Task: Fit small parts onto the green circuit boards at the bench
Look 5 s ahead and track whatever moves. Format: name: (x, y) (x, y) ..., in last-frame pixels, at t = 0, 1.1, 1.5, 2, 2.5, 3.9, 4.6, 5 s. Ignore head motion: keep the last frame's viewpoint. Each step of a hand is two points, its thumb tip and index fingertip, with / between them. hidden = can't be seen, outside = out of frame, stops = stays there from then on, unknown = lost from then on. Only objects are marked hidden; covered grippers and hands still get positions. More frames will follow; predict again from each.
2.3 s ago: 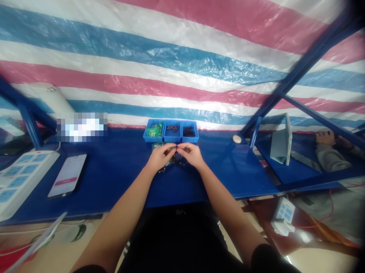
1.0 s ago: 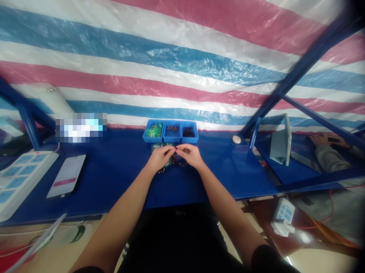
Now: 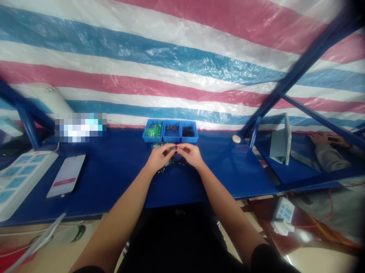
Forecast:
small black component: hidden hidden hidden hidden hidden hidden (179, 156) (177, 148)
right hand: (178, 151)/(177, 147) (177, 152)/(176, 147) (177, 152)/(176, 147) (177, 151)/(177, 148) (179, 149)/(179, 149) (183, 122)/(184, 123) (182, 158)/(179, 158) (178, 151)/(179, 149)

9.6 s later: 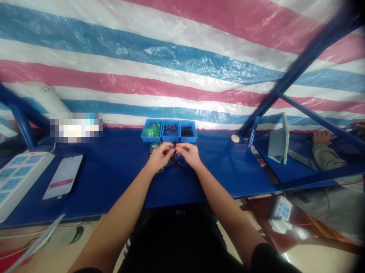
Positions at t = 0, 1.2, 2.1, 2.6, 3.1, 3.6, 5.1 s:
small black component: hidden hidden hidden (186, 161) (177, 149) (175, 148) (174, 148)
right hand: (177, 148)/(176, 146) (175, 150)/(175, 146) (175, 139)/(176, 132) (189, 165)/(187, 159) (179, 150)/(177, 148) (176, 151)/(175, 147) (175, 151)/(175, 146)

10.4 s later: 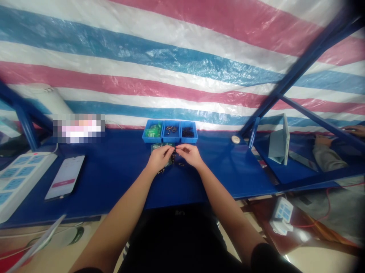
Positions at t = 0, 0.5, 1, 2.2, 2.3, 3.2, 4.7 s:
small black component: hidden hidden (181, 164) (175, 150) stops
right hand: (177, 151)/(176, 149) (177, 145)/(175, 141) (183, 168)/(181, 163) (176, 153)/(175, 148) stops

